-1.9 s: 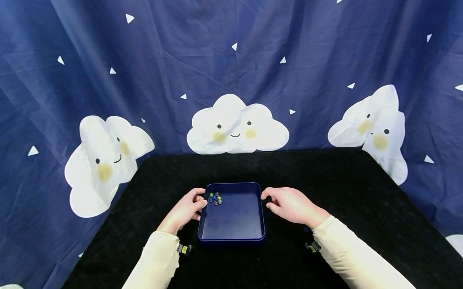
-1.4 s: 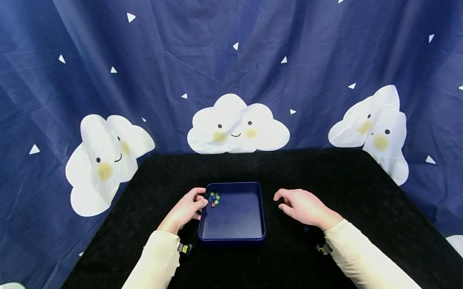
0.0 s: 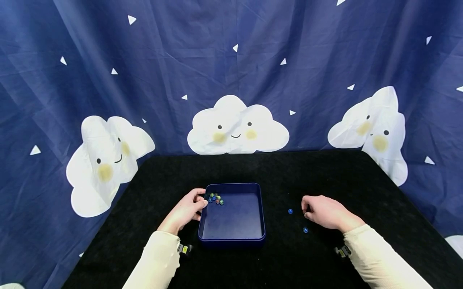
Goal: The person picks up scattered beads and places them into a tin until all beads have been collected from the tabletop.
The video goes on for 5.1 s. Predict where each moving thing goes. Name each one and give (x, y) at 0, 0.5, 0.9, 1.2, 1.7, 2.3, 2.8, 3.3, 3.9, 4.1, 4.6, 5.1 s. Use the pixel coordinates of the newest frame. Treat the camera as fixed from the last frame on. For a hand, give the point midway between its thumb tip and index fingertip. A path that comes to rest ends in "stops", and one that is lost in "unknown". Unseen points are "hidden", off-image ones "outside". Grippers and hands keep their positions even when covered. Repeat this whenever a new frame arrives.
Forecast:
red glass bead: (303, 212) (290, 207) (275, 207) (267, 207) (261, 205) (219, 202) stops
blue glass bead: (305, 230) (305, 230) (305, 230) (305, 230) (305, 230) (305, 230) (305, 230) (305, 230) (299, 223) (297, 220) (290, 211) (273, 209)
right hand: (305, 214) (290, 209) (275, 209) (266, 208) (260, 207) (268, 207) (282, 209) (294, 217) (304, 232) (302, 229) (288, 216) (272, 211)

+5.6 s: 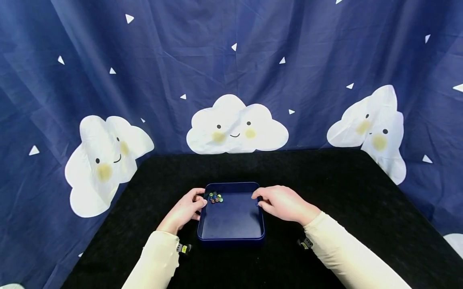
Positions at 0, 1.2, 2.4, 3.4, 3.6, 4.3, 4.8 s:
blue glass bead: (258, 201) (227, 201) stops
blue glass bead: hidden hidden (292, 215) (280, 210) (276, 209) (263, 207) (245, 214)
right hand: (256, 202) (276, 203) (292, 217) (279, 211) (275, 210) (261, 208) (259, 208)

